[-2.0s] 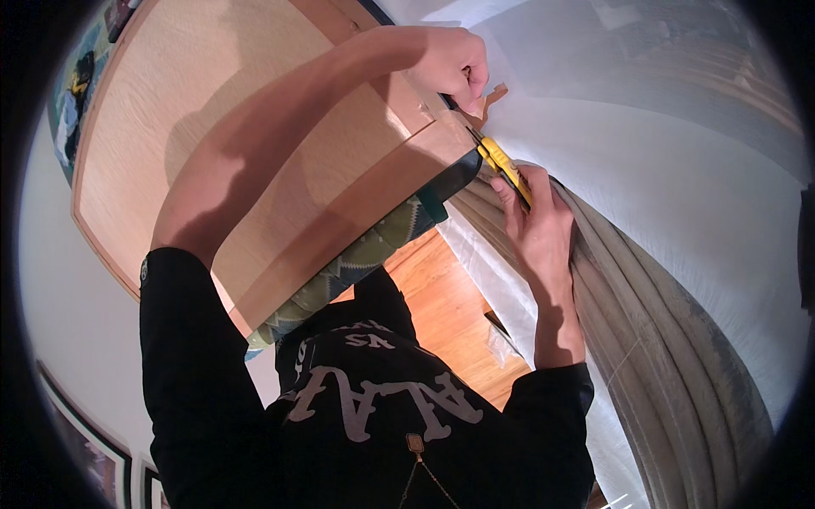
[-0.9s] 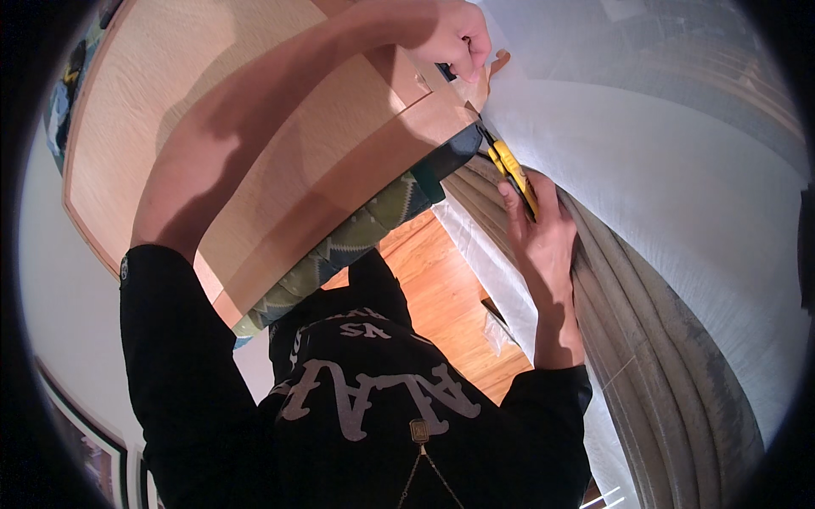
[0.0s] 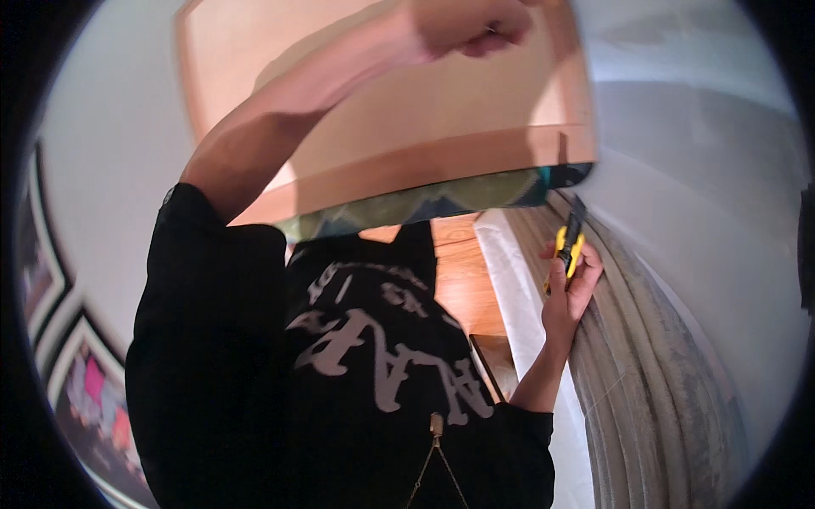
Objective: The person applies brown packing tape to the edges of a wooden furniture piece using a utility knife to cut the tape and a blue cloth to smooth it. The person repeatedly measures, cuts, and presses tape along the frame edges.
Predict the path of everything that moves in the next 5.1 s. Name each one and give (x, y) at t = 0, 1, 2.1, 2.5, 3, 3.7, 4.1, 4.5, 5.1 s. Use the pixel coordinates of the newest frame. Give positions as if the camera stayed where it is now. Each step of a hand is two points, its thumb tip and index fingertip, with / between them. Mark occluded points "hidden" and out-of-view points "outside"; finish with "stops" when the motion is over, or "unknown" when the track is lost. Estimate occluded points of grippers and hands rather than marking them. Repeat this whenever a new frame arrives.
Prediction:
yellow utility knife: (569, 247) (244, 246) (252, 262) (257, 259) (247, 241) (257, 260) (346, 162) outside (411, 29)
roll of brown packing tape: hidden (238, 213) (238, 218) (181, 235) (214, 110) (209, 101) stops
left hand: (503, 25)/(481, 27) (227, 192)/(236, 177) (240, 219)/(242, 213) (179, 232)/(177, 223) (210, 155)/(202, 141) (243, 204)/(238, 183) (294, 209)/(289, 183) (281, 203)/(274, 192) (290, 191)/(286, 184)
right hand: (552, 260)/(571, 240) (254, 243)/(264, 223) (259, 260)/(268, 243) (264, 253)/(277, 235) (259, 238)/(269, 222) (265, 257)/(274, 241) (378, 171)/(399, 115) (420, 22)/outside (608, 146)/(609, 140)

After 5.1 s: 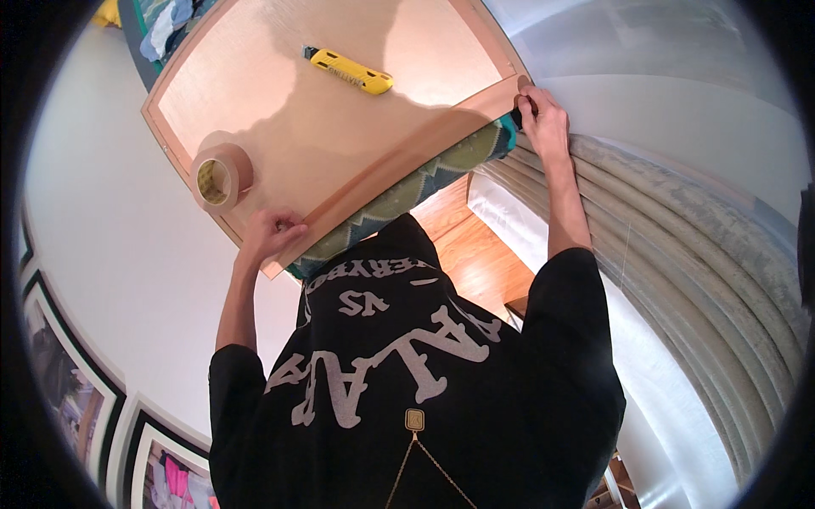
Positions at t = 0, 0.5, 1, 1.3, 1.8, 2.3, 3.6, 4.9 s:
yellow utility knife: (350, 71) (350, 71) (350, 71) (350, 71) (350, 71) (516, 72) (538, 101) (528, 67)
left hand: (302, 229)/(297, 226) (313, 217)/(307, 213) (324, 201)/(321, 195) (322, 210)/(316, 200) (361, 188)/(354, 179) (431, 141)/(423, 130) (467, 104)/(455, 100) (474, 105)/(464, 100)
right hand: (522, 98)/(521, 93) (359, 207)/(356, 187) (278, 286)/(276, 274) (318, 253)/(316, 228) (390, 89)/(400, 60) (498, 79)/(508, 49) (535, 115)/(541, 97) (521, 79)/(535, 46)

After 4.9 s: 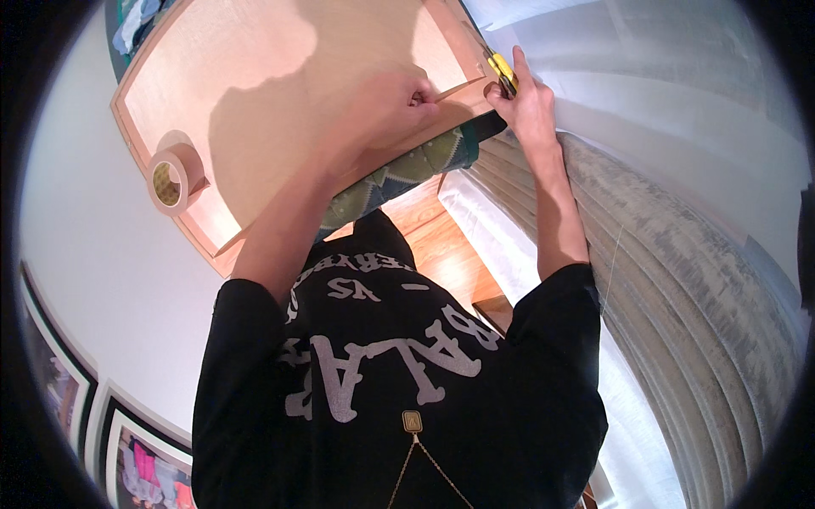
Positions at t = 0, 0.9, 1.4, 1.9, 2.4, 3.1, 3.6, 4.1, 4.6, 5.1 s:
yellow utility knife: (503, 71) (400, 11) (319, 31) (315, 40) stops
blue cloth: (135, 25) (135, 25) (135, 25) hidden (342, 281) (285, 253) (269, 271) (264, 260) (357, 186) (511, 115)
left hand: (436, 110)/(427, 104) (350, 165)/(340, 154) (146, 135)/(135, 124) (118, 13)/(122, 11) (311, 217)/(303, 191) (245, 257)/(228, 248) (290, 184)/(291, 179) (288, 186)/(288, 182) (284, 191)/(281, 189) (283, 196)/(279, 193)
right hand: (496, 83)/(516, 48) (406, 35)/outside (293, 41)/(304, 0) (151, 192)/(165, 158) (360, 259)/(379, 264) (303, 232)/(313, 232) (278, 231)/(283, 226) (282, 226)/(286, 222) (384, 158)/(390, 155) (530, 95)/(535, 94)

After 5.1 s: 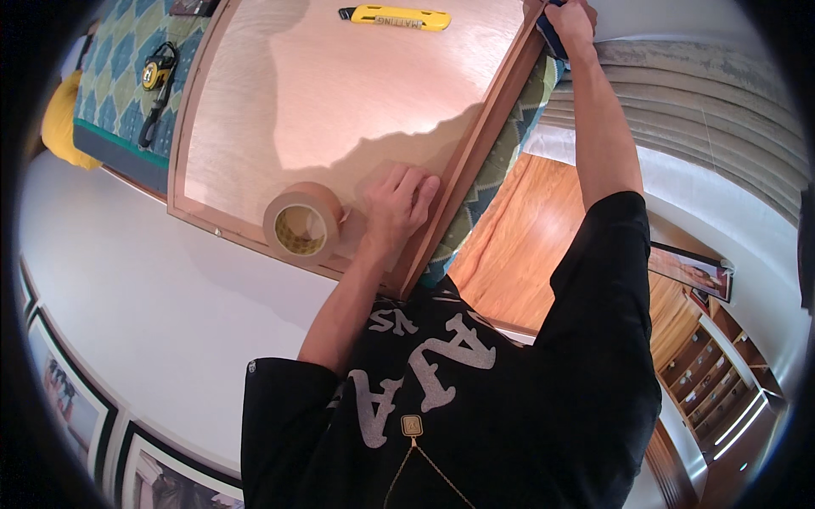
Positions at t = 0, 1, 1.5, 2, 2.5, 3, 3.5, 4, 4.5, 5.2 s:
blue cloth: (554, 31) (433, 292) (488, 196) (557, 30) (448, 250) (483, 174) (548, 35) (434, 70) (268, 51) (270, 47)
left hand: (435, 179)/(427, 180) (447, 165)/(435, 159) (434, 170)/(428, 163) (415, 167)/(408, 147) (416, 151)/(411, 137) (421, 165)/(421, 148) (430, 167)/(428, 157) (173, 79)/(182, 69) (152, 89)/(139, 60) (189, 50)/(180, 13)
right hand: (558, 7)/(559, 5) (407, 269)/(409, 264) (456, 170)/(463, 168) (544, 7)/(546, 2) (415, 234)/(412, 222) (467, 143)/(469, 137) (539, 4)/(548, 2) (391, 11)/(414, 4) (286, 75)/(305, 55) (325, 225)/(352, 228)

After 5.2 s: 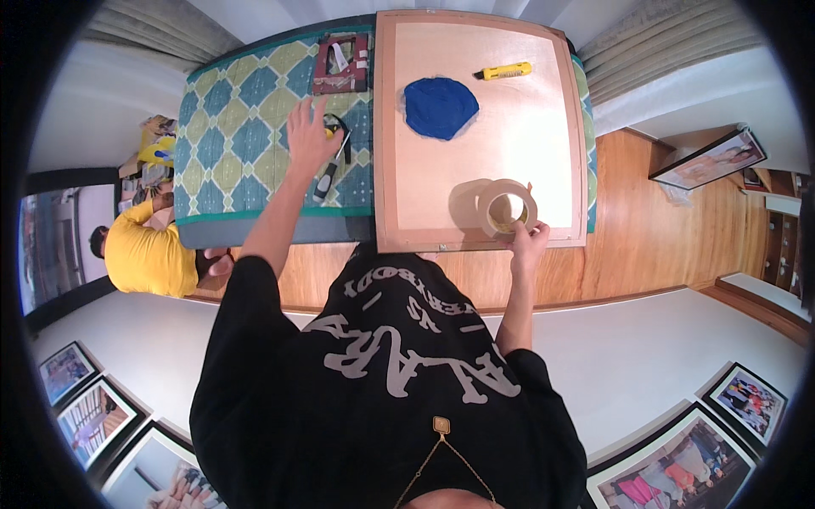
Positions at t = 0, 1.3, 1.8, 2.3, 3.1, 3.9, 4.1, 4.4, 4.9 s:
roll of brown packing tape: (508, 210) (358, 91) (376, 46) (375, 39) (375, 76) (422, 289) (426, 308) (436, 318) (443, 323)
left hand: (337, 130)/(325, 96) (372, 68)/(368, 65) (395, 24)/(393, 20) (393, 25)/(390, 23) (348, 116)/(345, 80) (372, 288)/(360, 261) (374, 299)/(360, 272) (377, 313)/(365, 278) (385, 316)/(371, 280)
right hand: (514, 221)/(528, 219) (360, 152)/(381, 140) (370, 67)/(382, 69) (370, 63)/(382, 67) (398, 181)/(401, 171) (435, 291)/(440, 292) (441, 299)/(445, 302) (449, 307)/(448, 308) (456, 311)/(453, 310)

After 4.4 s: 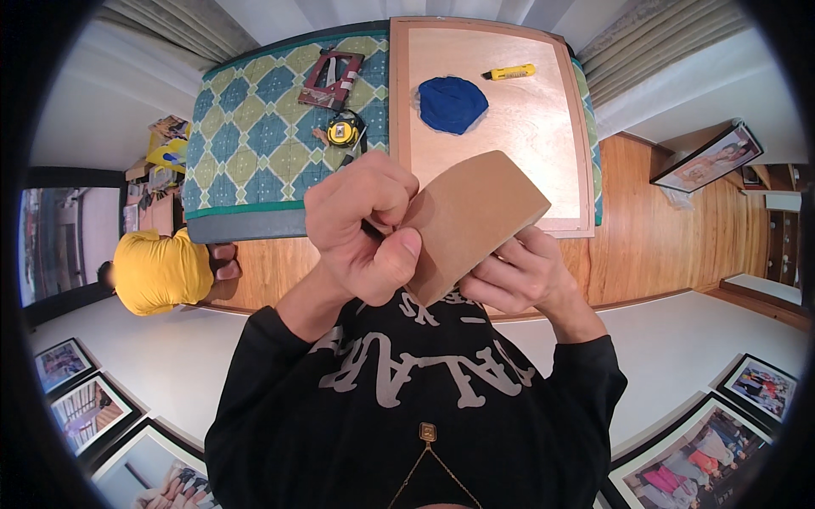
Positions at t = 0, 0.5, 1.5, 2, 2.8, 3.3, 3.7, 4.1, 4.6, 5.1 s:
roll of brown packing tape: (475, 224) (480, 227) (486, 210) (479, 222) (518, 200) (480, 221) (479, 234) (481, 243) (439, 267) (434, 239)
left hand: (411, 237)/(397, 209) (419, 239)/(403, 212) (412, 216)/(420, 180) (405, 189)/(397, 186) (457, 271)/(475, 182) (448, 197)/(422, 192) (469, 181)/(426, 161) (474, 187)/(443, 163) (452, 68)/(395, 92) (472, 78)/(390, 127)
right hand: (471, 267)/(471, 267) (479, 271)/(477, 268) (484, 254)/(482, 252) (480, 264)/(483, 263) (493, 258)/(501, 248) (462, 288)/(489, 250) (460, 297)/(485, 255) (457, 257)/(478, 236) (425, 311)/(439, 237) (412, 247)/(422, 226)

